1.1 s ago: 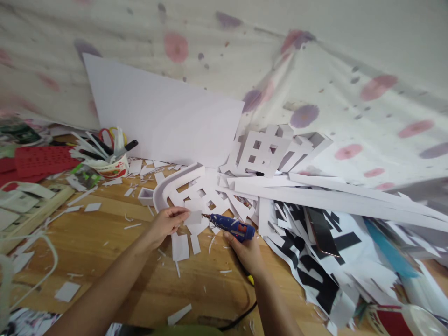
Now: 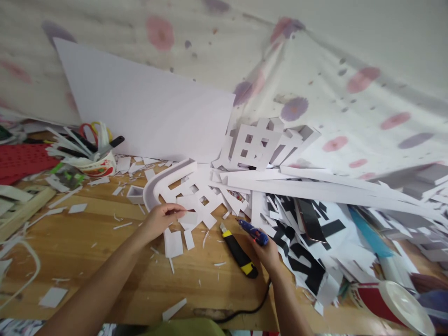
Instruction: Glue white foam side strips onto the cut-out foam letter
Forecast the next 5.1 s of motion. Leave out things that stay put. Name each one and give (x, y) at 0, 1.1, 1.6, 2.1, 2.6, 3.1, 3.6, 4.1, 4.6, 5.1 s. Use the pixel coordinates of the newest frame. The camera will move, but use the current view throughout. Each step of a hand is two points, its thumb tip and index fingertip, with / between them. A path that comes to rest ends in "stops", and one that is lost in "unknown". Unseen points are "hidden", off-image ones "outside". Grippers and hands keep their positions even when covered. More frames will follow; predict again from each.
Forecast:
short white foam strip: (187, 217) (181, 228) (172, 229) (167, 227) stops
left hand: (186, 213)/(186, 212) (180, 226)/(185, 230) (159, 206)/(163, 199) (164, 213)/(164, 213) (168, 218)/(164, 220) stops
right hand: (249, 236)/(252, 235) (181, 233)/(179, 237) (175, 231)/(172, 235) (172, 233)/(170, 236) (172, 234)/(168, 233) (172, 236)/(168, 233) (171, 237)/(167, 234) (172, 236)/(168, 231) stops

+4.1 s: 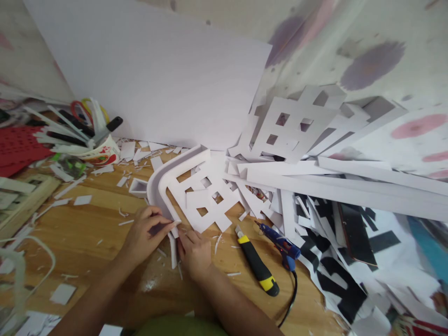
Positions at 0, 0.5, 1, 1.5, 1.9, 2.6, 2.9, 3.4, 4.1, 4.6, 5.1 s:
left hand: (172, 223)/(170, 224) (172, 223)/(170, 224) (172, 223)/(169, 224) (172, 224)/(170, 225) (173, 222)/(169, 226) (167, 224)/(168, 230) (174, 222)/(168, 230) (173, 221)/(168, 230) (156, 209)/(157, 212) (143, 201)/(144, 211) (157, 206)/(157, 189)
right hand: (180, 239)/(175, 232) (180, 238)/(177, 233) (182, 238)/(177, 229) (182, 237)/(179, 233) (183, 235)/(179, 233) (180, 237)/(175, 232) (183, 235)/(177, 232) (184, 236)/(178, 237) (217, 222)/(214, 216) (208, 237)/(204, 232) (202, 247)/(201, 246)

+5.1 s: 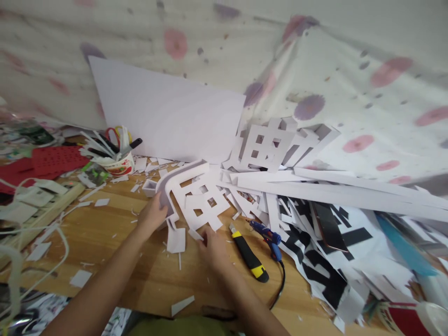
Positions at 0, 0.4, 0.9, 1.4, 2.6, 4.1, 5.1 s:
cut-out white foam letter: (192, 198) (193, 200) (193, 197) (187, 200) (183, 205) stops
longer white foam strip: hidden hidden hidden (235, 194) (201, 228) (173, 227) (203, 228)
small rectangular white foam offcut: (197, 237) (189, 234) (205, 238) (202, 252) stops
left hand: (165, 205)/(165, 191) (167, 205)/(164, 196) (163, 204)/(162, 197) (154, 201)/(156, 191) (197, 235)/(196, 223) (157, 220)/(162, 214) (201, 252)/(198, 228)
right hand: (202, 239)/(201, 238) (192, 231)/(188, 231) (205, 232)/(202, 224) (233, 204)/(231, 200) (204, 227)/(205, 222) (176, 233)/(172, 233) (206, 234)/(208, 241)

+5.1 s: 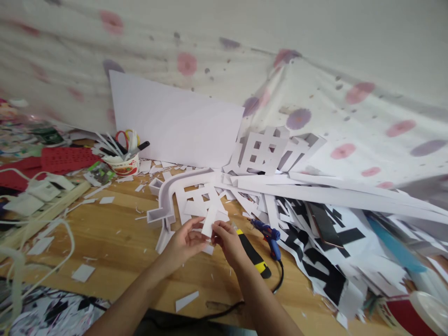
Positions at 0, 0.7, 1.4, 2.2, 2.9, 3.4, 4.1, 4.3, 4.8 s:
yellow and black utility knife: (254, 255) (244, 243) (215, 239) (218, 230) (232, 223) (221, 239) (222, 237) (224, 233) (220, 240)
longer white foam strip: (209, 220) (199, 221) (201, 226) (205, 224) (208, 222) (204, 223) (205, 226) (204, 225) (205, 229)
left hand: (208, 240)/(204, 221) (198, 219)/(200, 219) (198, 221)/(201, 220) unknown
right hand: (212, 226)/(213, 233) (240, 247)/(243, 238) (217, 247)/(211, 230) (220, 238)/(215, 222) (214, 225)/(219, 220) (224, 241)/(218, 234) (225, 235)/(221, 233) (226, 233)/(222, 231) (223, 238)/(218, 235)

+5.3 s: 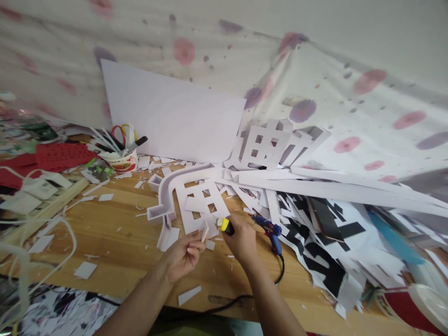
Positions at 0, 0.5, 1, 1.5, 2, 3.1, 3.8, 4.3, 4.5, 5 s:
yellow and black utility knife: (227, 227) (233, 226) (231, 229) (230, 233) (245, 242) stops
cut-out white foam letter: (191, 197) (191, 197) (191, 197) (191, 197) (191, 197) (190, 196) (183, 198) (174, 194) stops
longer white foam strip: (205, 231) (197, 220) (194, 220) (199, 225) (199, 229) (211, 227) (214, 223) (213, 214) (203, 212) (204, 215)
left hand: (201, 236)/(201, 231) (204, 224)/(200, 228) (204, 227)/(201, 227) (206, 234)/(201, 224) (203, 241)/(203, 224) (163, 224)/(169, 230) (174, 232)/(177, 238) (197, 227)/(198, 225) (198, 229)/(201, 221) (202, 226)/(202, 219)
right hand: (228, 230)/(225, 225) (223, 226)/(224, 229) (226, 231)/(229, 227) (227, 234)/(228, 225) (205, 233)/(204, 219) (207, 233)/(209, 234) (207, 229)/(207, 229) (217, 214)/(215, 212) (212, 220)/(210, 221) (212, 222)/(210, 224)

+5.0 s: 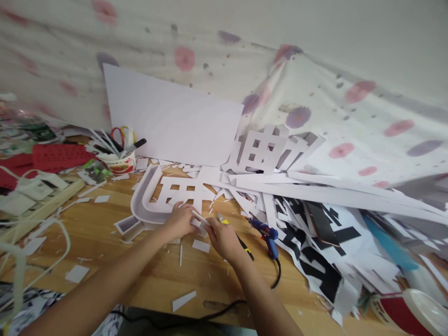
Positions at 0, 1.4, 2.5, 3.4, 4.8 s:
yellow and black utility knife: (240, 242) (240, 242) (220, 254) (215, 249) (220, 254)
longer white foam strip: (200, 218) (203, 227) stops
left hand: (198, 229)/(199, 222) (194, 226)/(211, 215) (194, 226)/(209, 220) (196, 225)/(202, 228) (196, 225)/(202, 228)
right hand: (208, 226)/(206, 227) (205, 238)/(204, 234) (224, 260)/(215, 242) (218, 256)/(211, 238) (223, 262)/(215, 243)

